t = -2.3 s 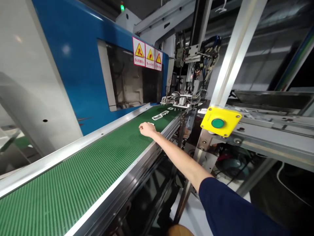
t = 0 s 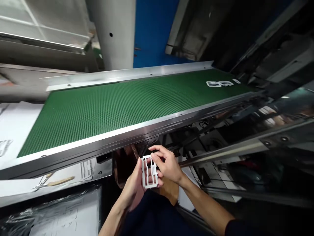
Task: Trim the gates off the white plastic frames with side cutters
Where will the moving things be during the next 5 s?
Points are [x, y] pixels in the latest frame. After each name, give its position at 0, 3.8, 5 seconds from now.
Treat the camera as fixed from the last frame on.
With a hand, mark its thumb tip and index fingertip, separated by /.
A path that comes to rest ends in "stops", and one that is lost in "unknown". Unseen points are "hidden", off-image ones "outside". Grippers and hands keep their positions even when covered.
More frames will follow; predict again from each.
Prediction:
white plastic frame: [150, 172] [164, 160] [144, 183]
left hand: [143, 159]/[155, 157] [167, 153]/[169, 145] [136, 168]/[140, 166]
right hand: [153, 155]/[149, 150] [216, 165]/[213, 155] [152, 182]/[149, 192]

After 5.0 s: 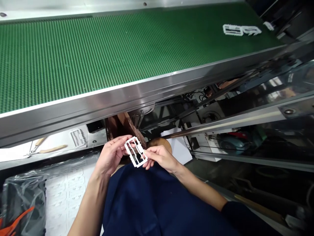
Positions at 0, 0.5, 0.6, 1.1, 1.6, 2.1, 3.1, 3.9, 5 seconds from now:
white plastic frame: [136, 152] [136, 150] [136, 150] [135, 148] [136, 146] [135, 147] [134, 145] [129, 146] [124, 144]
left hand: [128, 138]/[132, 136] [128, 139]/[131, 137] [128, 139]/[131, 137] [128, 138]/[129, 141] [127, 138]/[128, 140] [125, 139]/[127, 141] [121, 139]/[124, 135] [137, 147]/[124, 136] [133, 146]/[119, 136]
right hand: [145, 151]/[142, 159] [148, 143]/[142, 157] [147, 142]/[141, 156] [142, 154]/[140, 145] [149, 148]/[141, 140] [145, 143]/[144, 144] [143, 147]/[140, 143] [143, 150]/[137, 142] [138, 149]/[131, 140]

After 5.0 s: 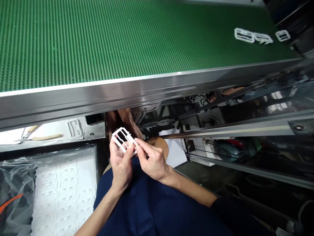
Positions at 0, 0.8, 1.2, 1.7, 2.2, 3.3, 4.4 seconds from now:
white plastic frame: [125, 141] [122, 141] [120, 142] [118, 140] [105, 140] [103, 138] [87, 159]
left hand: [134, 145]/[121, 132] [130, 145]/[114, 130] [128, 145]/[115, 133] [124, 143]/[114, 131] [113, 143]/[101, 129] [113, 140]/[100, 128] [68, 150]/[77, 147]
right hand: [139, 148]/[133, 138] [136, 151]/[131, 139] [135, 153]/[130, 141] [132, 151]/[127, 138] [121, 154]/[116, 137] [120, 152]/[114, 136] [102, 161]/[100, 152]

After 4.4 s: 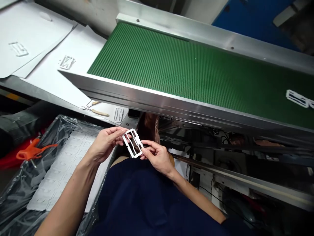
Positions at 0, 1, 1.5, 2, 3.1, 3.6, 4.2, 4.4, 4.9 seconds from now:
white plastic frame: [133, 144] [111, 138] [111, 139] [110, 140] [108, 141] [98, 148] [75, 154] [78, 151] [116, 156]
side cutters with beige handles: [95, 108] [95, 108] [95, 108] [95, 108] [95, 108] [95, 108] [93, 111] [94, 117] [130, 141]
left hand: [128, 130]/[130, 131] [110, 147]/[114, 149] [111, 148]/[114, 150] [109, 149]/[113, 151] [108, 150]/[112, 151] [89, 146]/[92, 143] [66, 154]/[67, 153] [70, 150]/[71, 150] [106, 146]/[110, 146]
right hand: [143, 150]/[140, 142] [122, 145]/[119, 135] [122, 146]/[117, 137] [121, 147]/[117, 138] [121, 147]/[117, 138] [110, 147]/[108, 143] [92, 116]/[93, 107] [92, 120]/[95, 121] [121, 154]/[128, 145]

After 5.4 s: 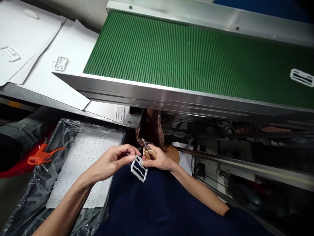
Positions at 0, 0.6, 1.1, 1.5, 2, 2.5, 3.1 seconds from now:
white plastic frame: [139, 168] [146, 174] [150, 173] [153, 173] [152, 162] [154, 164] [153, 158]
side cutters with beige handles: [149, 151] [159, 161] [162, 159] [166, 158] [174, 149] [174, 152] [186, 140]
left hand: [137, 156]/[136, 161] [144, 162]/[140, 168] [149, 159]/[147, 166] [153, 158]/[149, 164] [150, 143]/[161, 148] [155, 143]/[165, 151] [152, 139]/[167, 143]
right hand: [143, 166]/[145, 155] [166, 163]/[158, 156] [171, 160]/[168, 155] [173, 155]/[173, 155] [177, 152]/[175, 147] [176, 155]/[175, 150] [178, 145]/[179, 147]

